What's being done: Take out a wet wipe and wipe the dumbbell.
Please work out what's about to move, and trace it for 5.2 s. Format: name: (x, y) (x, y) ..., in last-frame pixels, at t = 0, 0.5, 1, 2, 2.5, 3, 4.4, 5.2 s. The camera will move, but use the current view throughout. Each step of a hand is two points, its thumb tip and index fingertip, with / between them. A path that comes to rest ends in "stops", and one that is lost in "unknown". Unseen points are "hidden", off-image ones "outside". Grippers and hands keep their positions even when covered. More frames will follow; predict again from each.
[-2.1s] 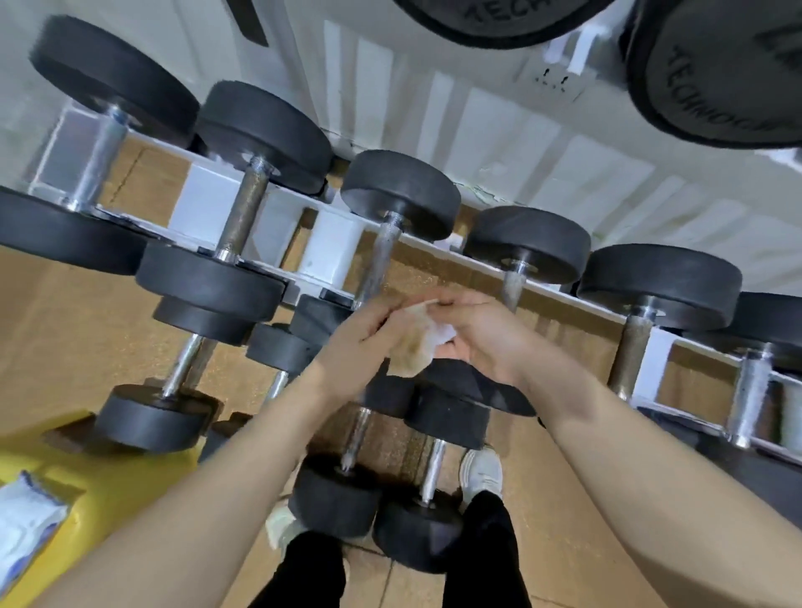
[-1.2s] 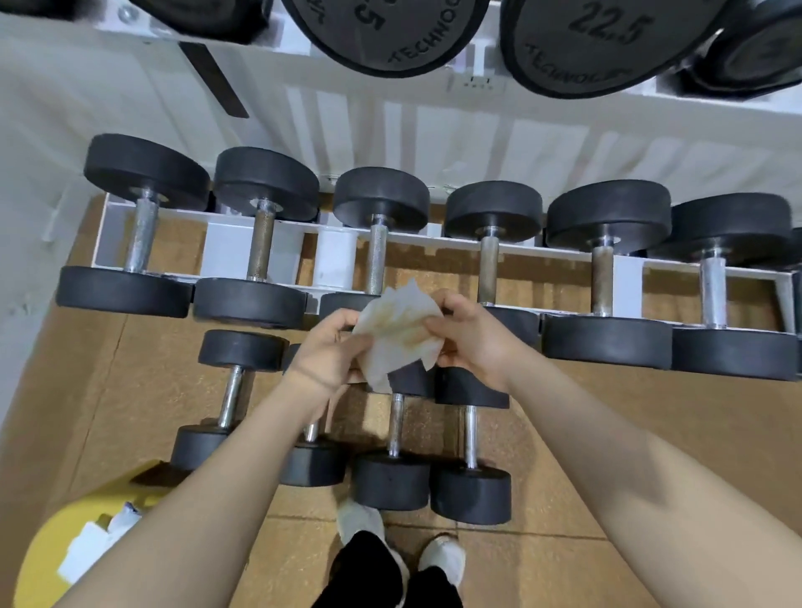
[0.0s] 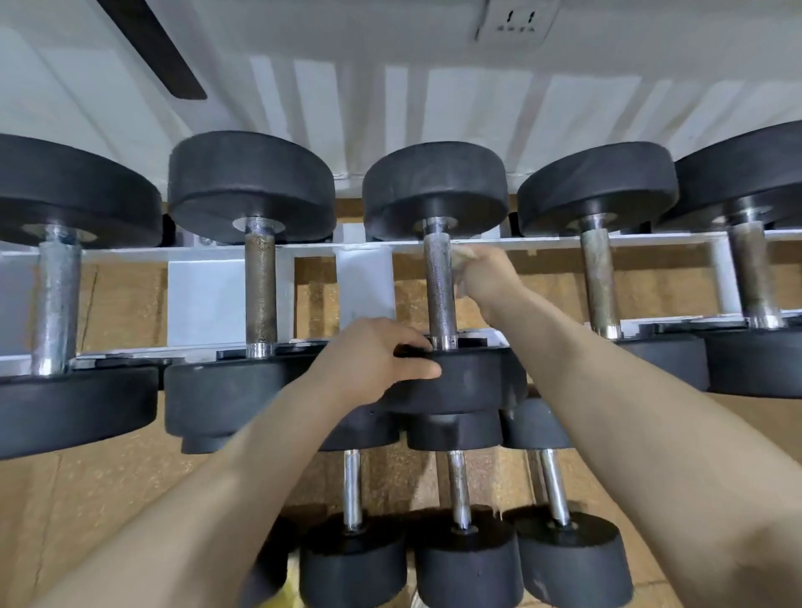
stained white wet wipe: (460, 266) (460, 278) (466, 278) (442, 277) (427, 246) hidden hidden hidden
right hand: (467, 276)/(447, 272) (464, 273)/(439, 264) (471, 283)/(442, 275) (438, 285)/(427, 280) (456, 243)/(434, 238) (445, 266)/(416, 268) (422, 314)/(408, 312) (428, 299)/(418, 303)

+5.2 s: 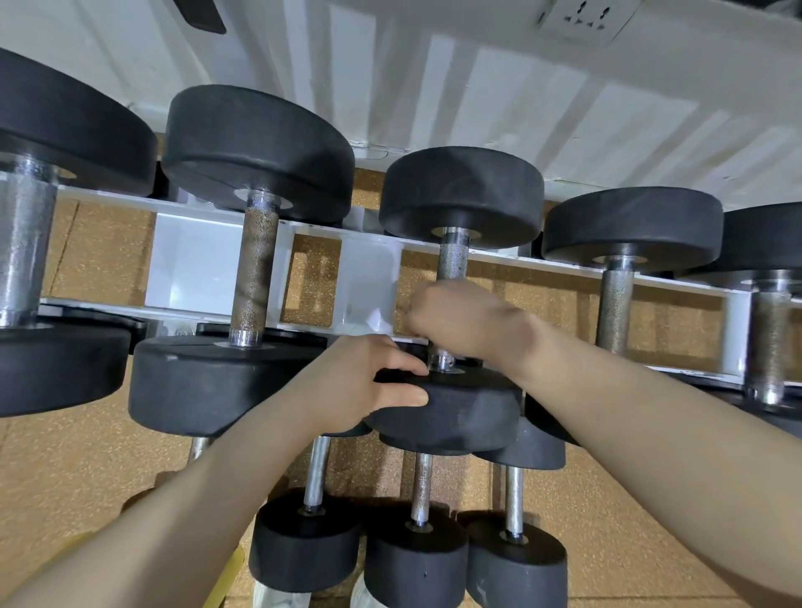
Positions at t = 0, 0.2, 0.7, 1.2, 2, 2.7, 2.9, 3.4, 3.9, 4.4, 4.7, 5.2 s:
stained white wet wipe: hidden hidden (414, 295) (432, 261) (470, 357) (471, 343) (474, 344) (423, 437) (387, 495) (334, 476) (213, 417) (148, 362)
left hand: (429, 393)/(434, 367) (427, 389)/(435, 362) (427, 393)/(435, 367) (426, 392)/(438, 369) (425, 390)/(435, 365) (423, 383)/(431, 358) (423, 380)/(416, 325) (409, 440)/(411, 428) (274, 449)/(303, 534) (332, 482)/(335, 440) (143, 352)/(206, 359) (165, 301)/(223, 312)
right hand: (433, 313)/(422, 313) (448, 286)/(440, 285) (461, 337)/(433, 333) (461, 261)/(438, 252) (464, 347)/(448, 334) (478, 348)/(461, 348) (497, 331)/(481, 338) (448, 396)/(431, 402) (470, 439)/(463, 495) (314, 393)/(348, 459) (279, 374)/(288, 407) (74, 380)/(79, 257)

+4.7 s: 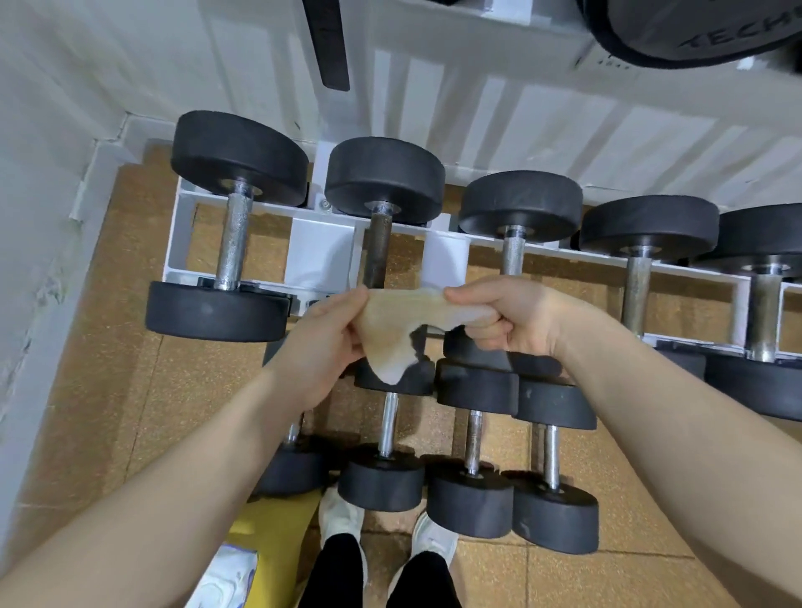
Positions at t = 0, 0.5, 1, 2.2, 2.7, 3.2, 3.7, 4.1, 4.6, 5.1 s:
stained white wet wipe: (401, 322) (356, 297) (402, 288) (395, 269) (398, 269) (394, 287) (365, 227) (360, 263) (359, 253) (351, 275)
left hand: (363, 288)/(392, 294) (354, 266)/(382, 275) (354, 265)/(359, 258) (369, 299)/(362, 296) (368, 300)/(360, 297) stops
right hand: (439, 299)/(445, 315) (341, 297)/(336, 237) (419, 260)/(400, 250) (396, 251)/(380, 253) (395, 259)/(389, 262) (392, 278)/(383, 280) (378, 232)/(357, 222) (385, 261)/(372, 261) (386, 249)/(368, 249) (379, 282)/(369, 288)

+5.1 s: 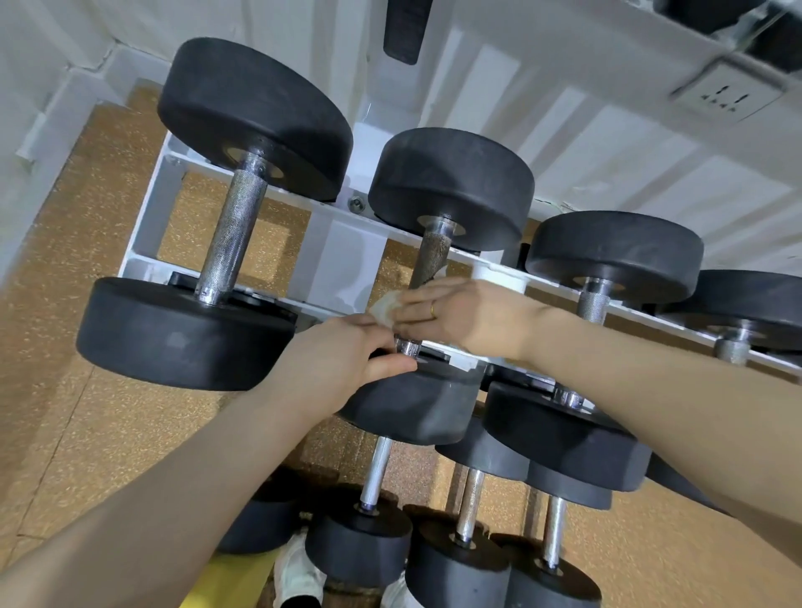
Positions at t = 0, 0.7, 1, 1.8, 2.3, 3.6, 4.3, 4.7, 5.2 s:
stained white wet wipe: (386, 308) (421, 335) (426, 327) (440, 303) (405, 271) hidden hidden hidden (427, 236)
left hand: (415, 358)/(395, 352) (416, 364)/(395, 356) (424, 383)/(396, 349) (428, 380)/(398, 345) (415, 371)/(399, 341) (412, 372)/(394, 343) (424, 377)/(395, 353) (411, 370)/(395, 342) (411, 368)/(397, 337)
right hand: (424, 326)/(405, 328) (417, 310)/(375, 304) (419, 270)/(403, 268) (463, 279)/(439, 274) (439, 273)/(408, 272) (426, 284)/(410, 278) (397, 329)/(398, 336) (436, 287)/(426, 288) (440, 241)/(416, 234)

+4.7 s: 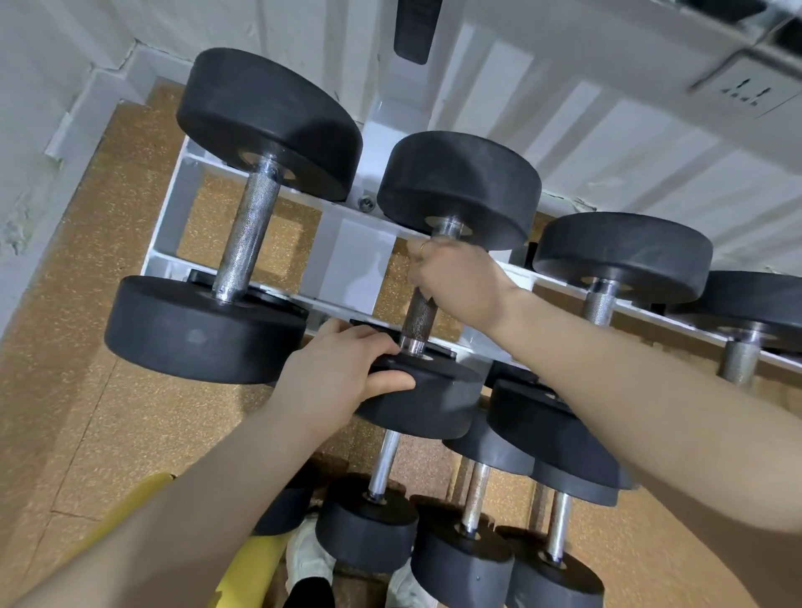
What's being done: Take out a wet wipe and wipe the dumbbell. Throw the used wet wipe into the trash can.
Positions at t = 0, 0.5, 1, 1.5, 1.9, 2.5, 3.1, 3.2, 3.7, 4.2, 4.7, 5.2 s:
stained white wet wipe: hidden (434, 237) (483, 261) (451, 274) (440, 332) (573, 442) outside outside hidden hidden outside outside
left hand: (416, 369)/(402, 340) (415, 367)/(404, 336) (414, 369)/(402, 339) (415, 372)/(400, 345) (409, 366)/(398, 343) (546, 387)/(578, 420) outside outside unknown
right hand: (443, 287)/(433, 288) (446, 242)/(424, 234) (483, 274)/(474, 261) (440, 298)/(418, 285) (445, 350)/(433, 344) (593, 446)/(561, 446) outside outside unknown

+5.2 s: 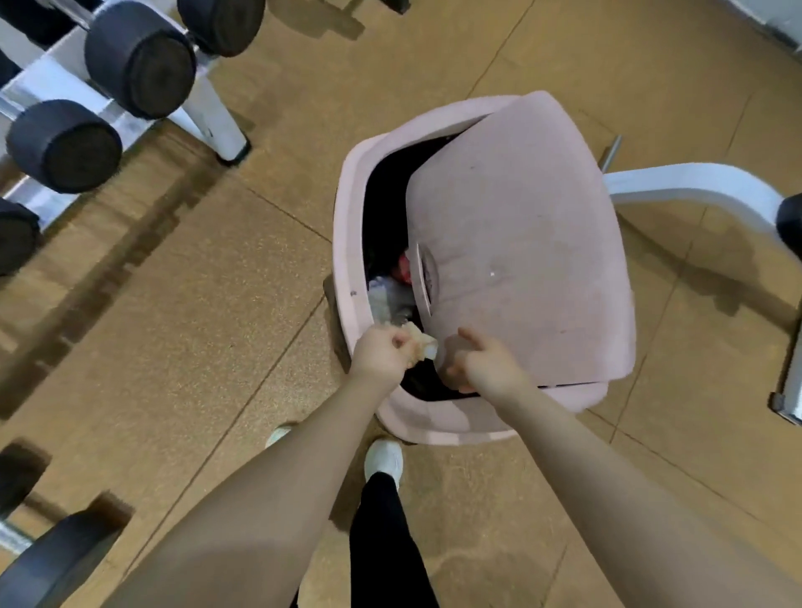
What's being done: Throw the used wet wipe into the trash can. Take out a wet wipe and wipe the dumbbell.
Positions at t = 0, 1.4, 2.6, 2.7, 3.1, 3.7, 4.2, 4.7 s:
left hand: (412, 341)/(413, 349) outside outside outside outside outside outside outside
right hand: (456, 363)/(457, 328) outside outside outside outside outside outside outside

